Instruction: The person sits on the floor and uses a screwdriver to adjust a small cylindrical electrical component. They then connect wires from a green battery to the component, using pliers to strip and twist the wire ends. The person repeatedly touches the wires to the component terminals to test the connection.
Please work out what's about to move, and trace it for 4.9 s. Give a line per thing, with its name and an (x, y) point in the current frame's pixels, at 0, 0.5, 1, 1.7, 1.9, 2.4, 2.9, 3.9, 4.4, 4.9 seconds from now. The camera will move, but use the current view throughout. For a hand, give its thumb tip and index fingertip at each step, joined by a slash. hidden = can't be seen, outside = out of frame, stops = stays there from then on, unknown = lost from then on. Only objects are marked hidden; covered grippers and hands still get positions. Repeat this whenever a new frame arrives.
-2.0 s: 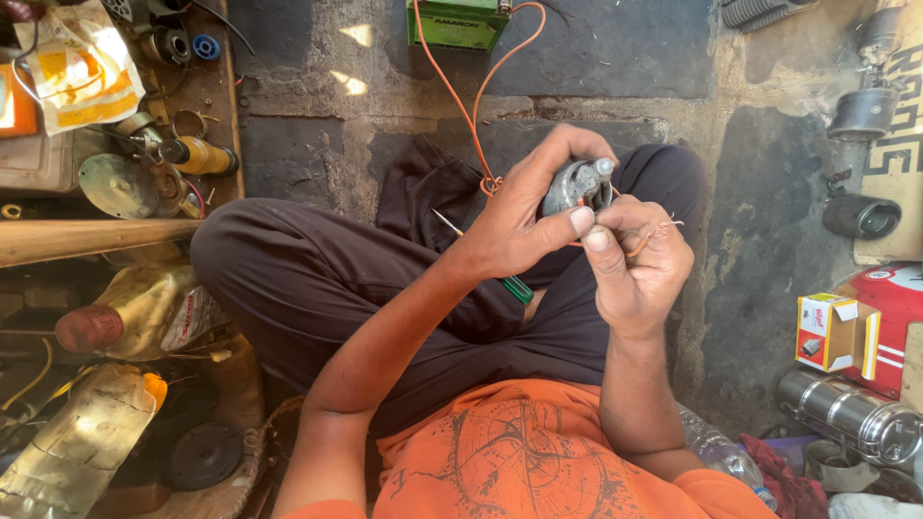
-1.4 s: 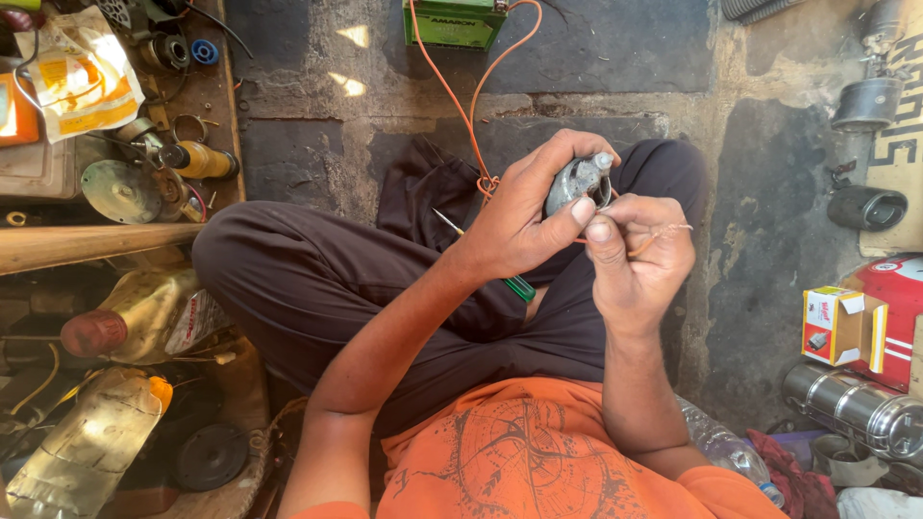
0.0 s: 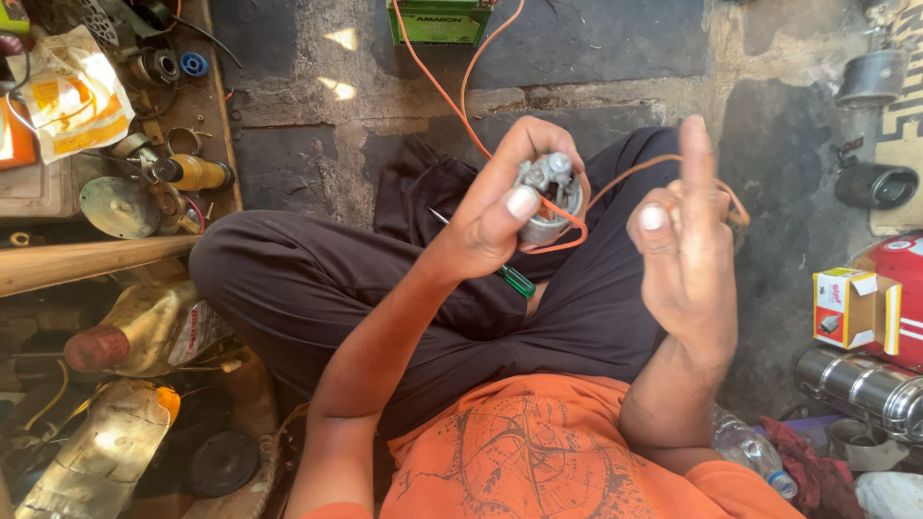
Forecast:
small cylindrical metal electrical component: (548, 199) (542, 201) (558, 199) (560, 207) (560, 204) (558, 199) (549, 186) (465, 116) (471, 127) (478, 121)
tangled orange battery wires: (476, 138) (467, 150) (470, 160) (464, 157) (471, 152) (470, 157) (462, 153) (437, 118) (430, 109) (442, 110)
thin orange wire with frayed end: (678, 160) (662, 205) (652, 202) (644, 196) (645, 193) (653, 189) (665, 177) (548, 164) (518, 208) (508, 208)
left hand: (532, 189)/(563, 165) (522, 181)/(567, 165) (540, 194)/(574, 171) (550, 207)/(578, 176) (552, 205)/(575, 177) (547, 197)/(570, 174) (543, 184)/(556, 157) (498, 122)/(473, 82) (487, 138)/(475, 112) (494, 137)/(487, 108)
right hand: (651, 210)/(693, 137) (663, 216)/(689, 207) (634, 193)/(653, 193) (616, 194)/(633, 181) (619, 190)/(633, 177) (697, 173)/(715, 158) (574, 213)/(590, 186) (559, 149)/(541, 153) (526, 143)/(514, 140) (504, 142)/(500, 137)

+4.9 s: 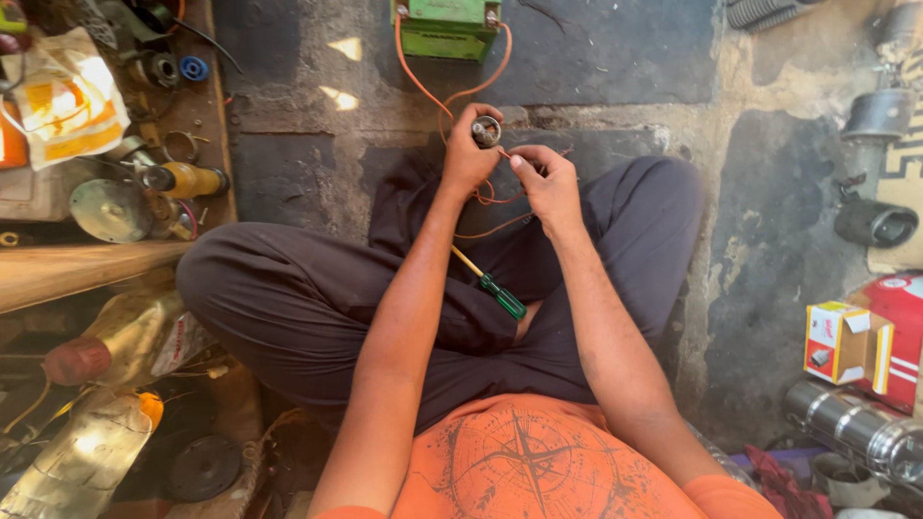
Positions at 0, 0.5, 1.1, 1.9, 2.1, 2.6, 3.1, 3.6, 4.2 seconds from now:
small cylindrical metal electrical component: (486, 131) (443, 182) (403, 163) stops
pink-handled needle-nose pliers: hidden hidden hidden outside outside (556, 190) (515, 223) (505, 213) (522, 212)
tangled orange battery wires: (450, 118) (459, 178) (448, 130) (445, 95) (446, 96) (466, 126) (459, 160) (463, 155) (467, 160)
thin orange wire with frayed end: (512, 222) (489, 238) (554, 227) (588, 128) stops
left hand: (501, 149)/(496, 119) (443, 207)/(438, 177) (513, 168)/(502, 135) (458, 123)/(460, 119) (459, 130)/(465, 123) (488, 182)/(492, 173) (488, 216)/(489, 207) (484, 204)/(481, 199) (514, 234)/(501, 225)
right hand: (512, 155)/(508, 150) (529, 150)/(530, 144) (514, 160)/(505, 158) outside outside (562, 226)/(537, 179) (513, 255)/(500, 225) (516, 248)/(499, 230) (544, 259)/(530, 237)

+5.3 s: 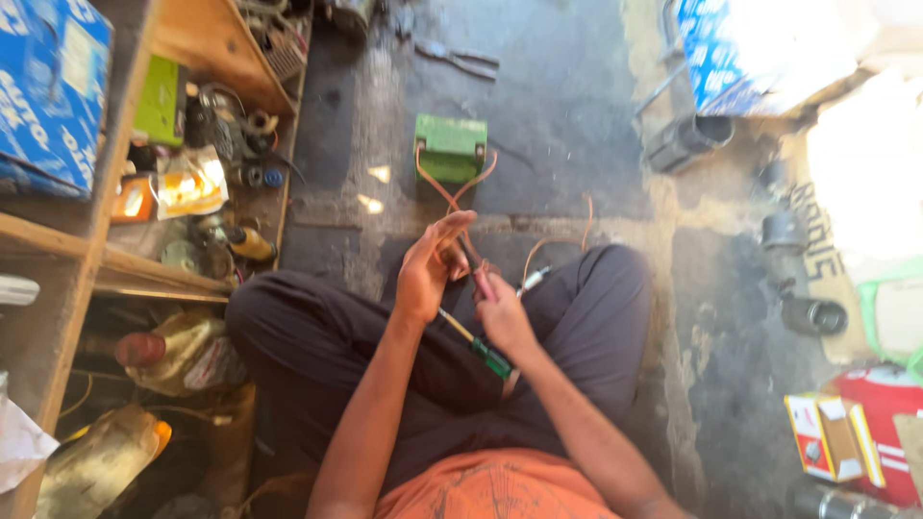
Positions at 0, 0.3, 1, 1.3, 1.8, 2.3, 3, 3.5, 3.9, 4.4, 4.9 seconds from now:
pink-handled needle-nose pliers: (477, 270) (494, 271) (497, 274) (506, 274) (557, 240) (503, 199) (514, 202) stops
tangled orange battery wires: (454, 203) (439, 223) (446, 227) (446, 222) (441, 225) (438, 218) (447, 216) (436, 245) (454, 257) (454, 255) (446, 244)
left hand: (427, 232)/(458, 227) (465, 262)/(475, 261) (498, 286)/(466, 292) (501, 279)/(460, 284) (474, 249)/(464, 265) (464, 249)/(467, 266) (459, 247)/(471, 261) (523, 301)/(519, 264) (516, 321)/(528, 301) (507, 338)/(525, 306) (499, 301)/(508, 290)
right hand: (477, 300)/(473, 287) (491, 298)/(492, 291) (511, 313)/(504, 289) (509, 292)/(506, 285) (555, 241)/(545, 236) (497, 218)/(508, 185) (502, 276)/(507, 265) (534, 285)/(533, 274) (535, 309)/(544, 298) (535, 317)/(549, 306) (521, 303)/(532, 284)

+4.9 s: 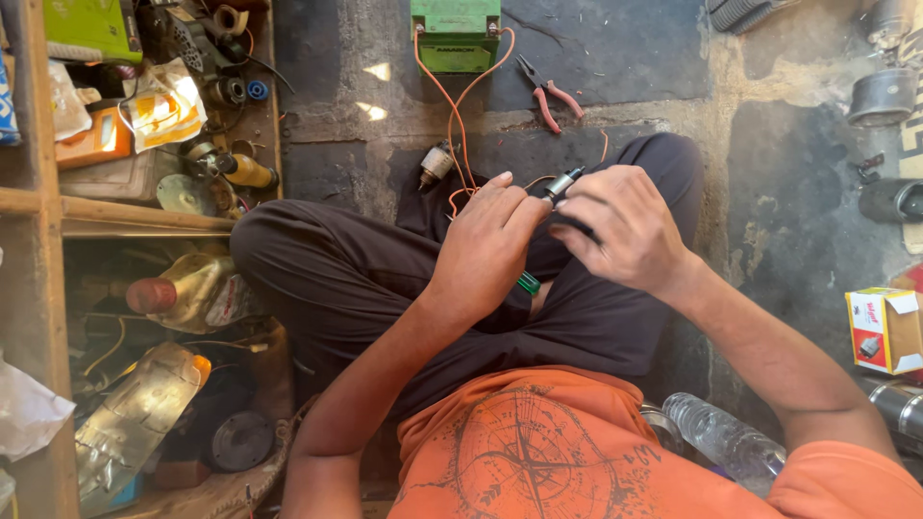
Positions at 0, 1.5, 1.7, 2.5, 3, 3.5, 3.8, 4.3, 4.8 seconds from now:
tangled orange battery wires: (463, 159) (454, 132) (447, 128) (446, 132) (449, 130) (452, 130) (450, 134) (452, 126) (478, 172)
left hand: (530, 222)/(541, 209) (512, 186)/(511, 182) (513, 189)/(513, 176) (514, 194)/(517, 185) (516, 190)/(514, 182) (519, 190)/(507, 194) (526, 198)/(519, 190) (506, 175)/(500, 173) (394, 96)/(387, 91)
right hand: (557, 223)/(570, 200) (520, 183)/(517, 185) (527, 186)/(531, 177) (525, 183)/(538, 193) (529, 185)/(537, 190) (527, 195)/(530, 190) (531, 185)/(537, 185) (502, 199)/(503, 170) (539, 171)/(523, 168)

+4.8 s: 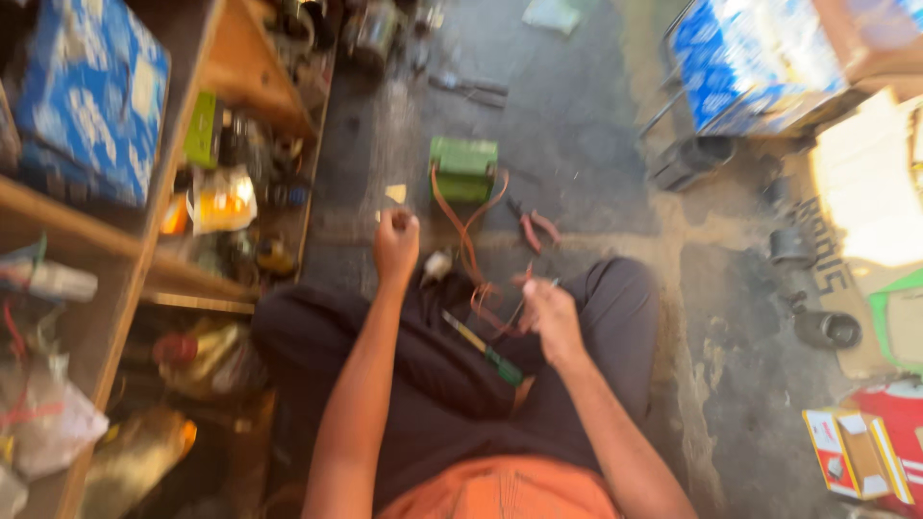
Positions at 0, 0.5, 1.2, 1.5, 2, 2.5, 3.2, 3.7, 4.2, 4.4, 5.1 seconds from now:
small cylindrical metal electrical component: (436, 267) (446, 264) (450, 242) (464, 258) (466, 256) (470, 259) (475, 264) (473, 264) (479, 269) (476, 270) (473, 261)
tangled orange battery wires: (476, 277) (480, 282) (492, 286) (500, 288) (499, 288) (500, 291) (501, 302) (502, 307) (461, 231) stops
left hand: (413, 216)/(408, 211) (459, 280)/(436, 245) (477, 247)/(469, 233) (505, 272)/(476, 244) (505, 275)/(482, 249) (504, 278)/(480, 250) (505, 280)/(481, 251) (506, 282)/(479, 251) (505, 291)/(481, 257) (502, 297)/(485, 261) (507, 273)/(474, 247)
right hand: (526, 280)/(513, 277) (534, 284)/(534, 281) (527, 279)/(527, 268) (515, 273)/(517, 264) (510, 271)/(513, 263) (513, 274)/(514, 264) (505, 271)/(509, 266) (511, 277)/(505, 267) (511, 283)/(503, 275) (508, 281)/(500, 275) (505, 276)/(506, 269)

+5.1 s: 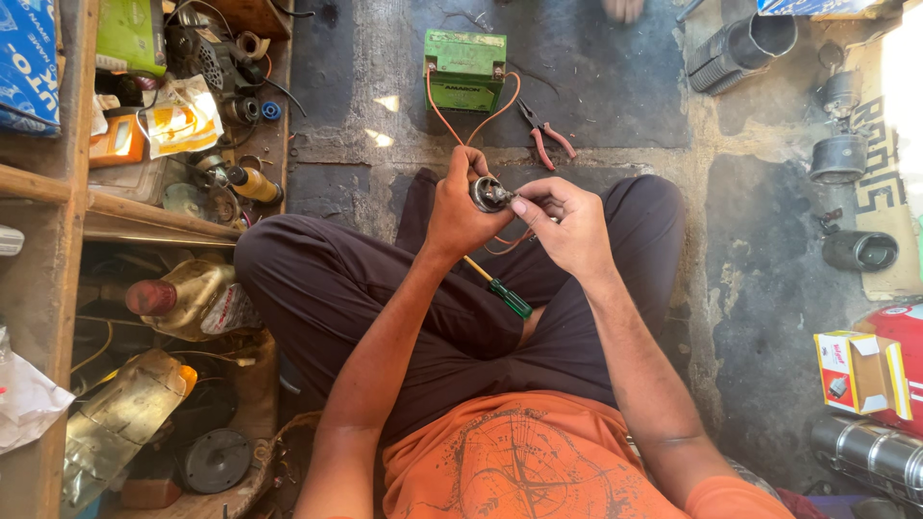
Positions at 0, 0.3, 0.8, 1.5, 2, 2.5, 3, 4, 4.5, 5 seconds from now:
small cylindrical metal electrical component: (489, 193) (488, 192) (491, 194) (517, 200) (493, 199) (458, 186) (473, 180) (474, 192) stops
pink-handled needle-nose pliers: (542, 133) (542, 133) (542, 133) (542, 133) (542, 133) (532, 139) (558, 141) (564, 191) (565, 200) (565, 202)
tangled orange battery wires: (466, 143) (465, 143) (466, 146) (471, 154) (471, 155) (485, 205) (501, 197) (462, 152) stops
left hand: (519, 199)/(481, 168) (511, 198)/(477, 166) (513, 198)/(479, 165) (527, 219)/(529, 180) (521, 194)/(513, 188) (478, 177)/(479, 173) (494, 184)/(495, 166) (506, 204)/(501, 188) (506, 209)/(500, 196) (506, 211)/(502, 196)
right hand: (518, 203)/(519, 194) (523, 199)/(524, 192) (528, 189)/(524, 189) (543, 174)/(539, 180) (528, 195)/(531, 183) (521, 140)/(533, 137) (545, 152)/(543, 140) (569, 203)/(576, 184) (573, 212)/(575, 200) (573, 214)/(573, 205)

